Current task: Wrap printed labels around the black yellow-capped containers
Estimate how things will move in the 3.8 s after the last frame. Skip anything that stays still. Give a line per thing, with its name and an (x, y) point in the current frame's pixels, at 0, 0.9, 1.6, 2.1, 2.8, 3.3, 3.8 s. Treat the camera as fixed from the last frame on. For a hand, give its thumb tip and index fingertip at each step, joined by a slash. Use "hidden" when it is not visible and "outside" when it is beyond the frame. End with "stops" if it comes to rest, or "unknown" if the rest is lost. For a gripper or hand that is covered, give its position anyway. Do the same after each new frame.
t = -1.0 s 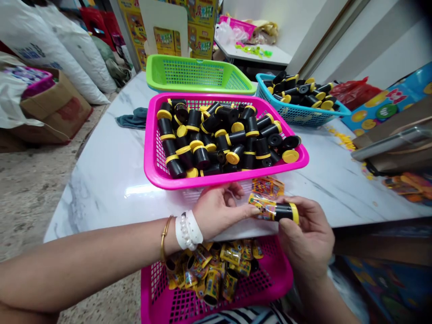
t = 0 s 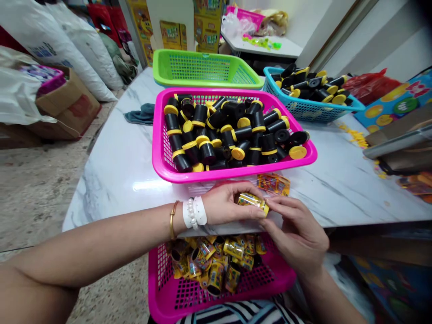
black yellow-capped container: (256, 205) (249, 209) (264, 212) (255, 224) (195, 284) stops
yellow printed label sleeve: (252, 203) (245, 208) (262, 210) (255, 223) (189, 286) stops
yellow printed label sleeve: hidden hidden hidden hidden (264, 181) (259, 221) (259, 221)
left hand: (269, 214)/(265, 201) (271, 202)/(255, 201) (272, 206)/(258, 206) (273, 207)/(250, 224) (255, 194)/(244, 187) (247, 197)/(246, 195) (239, 163)/(244, 181)
right hand: (263, 217)/(269, 202) (265, 209)/(263, 199) (274, 220)/(274, 214) (252, 246)/(254, 232) (265, 188)/(263, 187) (266, 197)/(264, 190) (310, 177)/(306, 164)

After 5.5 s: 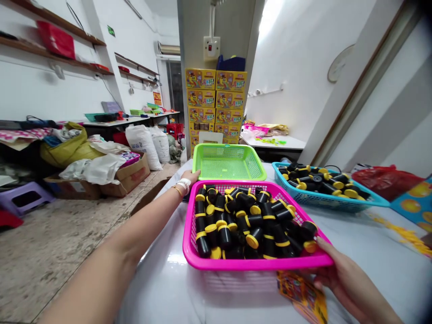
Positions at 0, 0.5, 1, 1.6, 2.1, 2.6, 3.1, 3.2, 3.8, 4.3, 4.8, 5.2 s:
pink basket of black containers: (253, 227) (246, 215) (240, 212) stops
yellow printed label sleeve: hidden hidden hidden (282, 281) outside outside outside outside outside outside outside outside
left hand: (203, 172)/(199, 171) (205, 198)/(204, 196) unknown
right hand: (310, 240)/(305, 249) (302, 231)/(298, 237) (315, 280)/(308, 272) (290, 290)/(286, 284) outside outside outside outside outside outside outside outside

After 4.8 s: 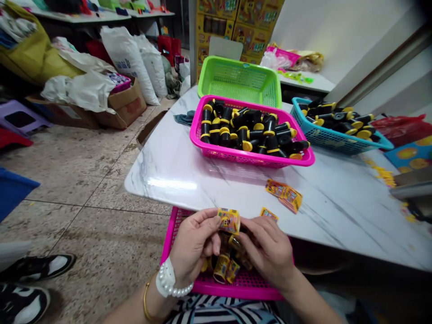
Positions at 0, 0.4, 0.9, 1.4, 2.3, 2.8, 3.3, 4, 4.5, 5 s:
black yellow-capped container: hidden hidden hidden (262, 142) (260, 184) (260, 184) (264, 189) (252, 185) (256, 184) (254, 197)
yellow printed label sleeve: (229, 221) (214, 221) (217, 224) (242, 173) (246, 182) (244, 180) (253, 186) (249, 184) (255, 183) (252, 195)
left hand: (225, 216)/(223, 216) (216, 218)/(213, 223) (218, 217)/(220, 222) (242, 174)/(242, 175) (249, 174)/(245, 181) (244, 171)/(241, 179) (249, 181)/(242, 173) (255, 184)/(256, 179) (256, 192)/(261, 190) (253, 181)/(250, 197)
right hand: (241, 231)/(237, 221) (253, 241)/(248, 234) (248, 240)/(238, 229) (263, 147)/(267, 141) (256, 187)/(250, 175) (254, 189)/(250, 170) (255, 194)/(257, 180) (258, 194)/(261, 182) (254, 195)/(257, 185) (257, 205)/(257, 192)

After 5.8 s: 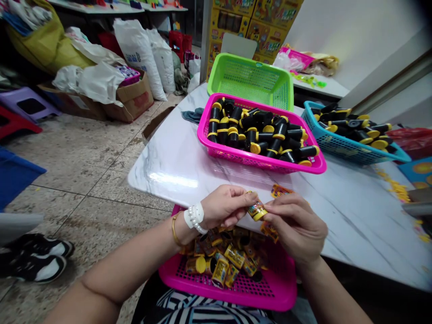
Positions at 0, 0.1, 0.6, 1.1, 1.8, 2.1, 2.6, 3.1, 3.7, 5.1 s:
pink basket of black containers: (260, 135) (260, 135) (260, 135) (260, 135) (260, 135) (260, 135) (260, 135) (260, 135) (258, 134) (254, 114)
black yellow-capped container: (257, 210) (256, 208) (254, 215) (240, 240) (235, 245) (233, 250) (244, 269) hidden hidden hidden
yellow printed label sleeve: (255, 208) (255, 206) (253, 214) (239, 237) (233, 244) (231, 249) (243, 267) hidden hidden hidden
left hand: (266, 193)/(255, 209) (263, 190)/(252, 208) (256, 199)/(252, 222) (252, 237)/(242, 246) (242, 254)/(240, 240) (238, 243)/(234, 243) (250, 262)/(248, 262) (246, 231)/(256, 225) (208, 115)/(201, 113) (200, 112)/(189, 104)
right hand: (263, 212)/(264, 206) (260, 212)/(261, 202) (261, 227)/(260, 222) (252, 253)/(248, 252) (240, 252)/(242, 243) (243, 255)/(241, 245) (249, 274)/(249, 276) (302, 194)/(292, 187) (285, 107)/(289, 105) (313, 131)/(320, 124)

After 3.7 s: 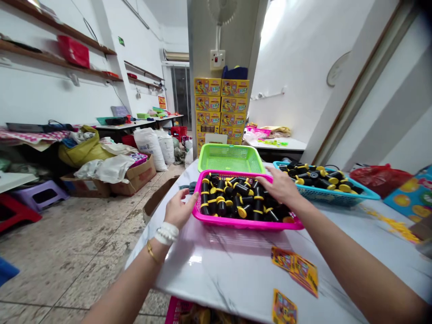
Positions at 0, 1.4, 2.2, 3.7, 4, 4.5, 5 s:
pink basket of black containers: (244, 200) (237, 185) stops
black yellow-capped container: hidden hidden (261, 246) (261, 246) (261, 246) (259, 250) (262, 259)
yellow printed label sleeve: hidden hidden (284, 294) (236, 309) (231, 307) (223, 294) (231, 265)
left hand: (201, 195)/(196, 193) (195, 192)/(187, 186) (265, 284)/(266, 288) (220, 322)/outside (226, 322)/(227, 317) (226, 292)/(225, 300) (229, 263)/(230, 271)
right hand: (257, 178)/(260, 174) (284, 192)/(288, 185) (278, 256)/(276, 242) (238, 303)/outside (234, 315)/outside (246, 268)/(246, 251) (256, 266)/(256, 252)

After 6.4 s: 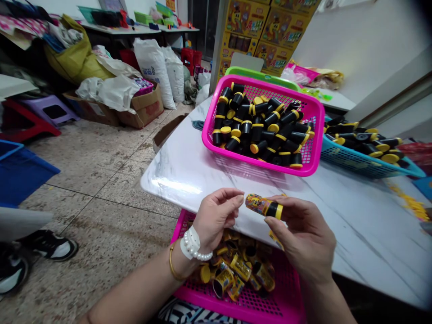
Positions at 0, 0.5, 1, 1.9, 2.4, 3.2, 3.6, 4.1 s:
black yellow-capped container: (269, 208) (260, 216) (259, 228) (247, 254) (251, 261) hidden hidden hidden
yellow printed label sleeve: (257, 203) (255, 214) (253, 227) (245, 251) (248, 257) hidden hidden hidden
yellow printed label sleeve: (275, 237) (275, 237) (275, 237) (275, 237) (275, 237) (289, 233) (304, 232) (285, 210)
left hand: (247, 196)/(241, 195) (275, 227)/(268, 215) (263, 232)/(264, 222) (252, 238)/(245, 249) (255, 254)/(251, 266) (233, 253)/(220, 227) (280, 231)/(264, 236) (282, 208)/(269, 193)
right hand: (266, 218)/(279, 205) (270, 229)/(270, 214) (260, 239)/(264, 221) (254, 263)/(255, 253) (259, 272)/(259, 267) (278, 245)/(279, 228) (289, 249)/(287, 241) (280, 207)/(277, 209)

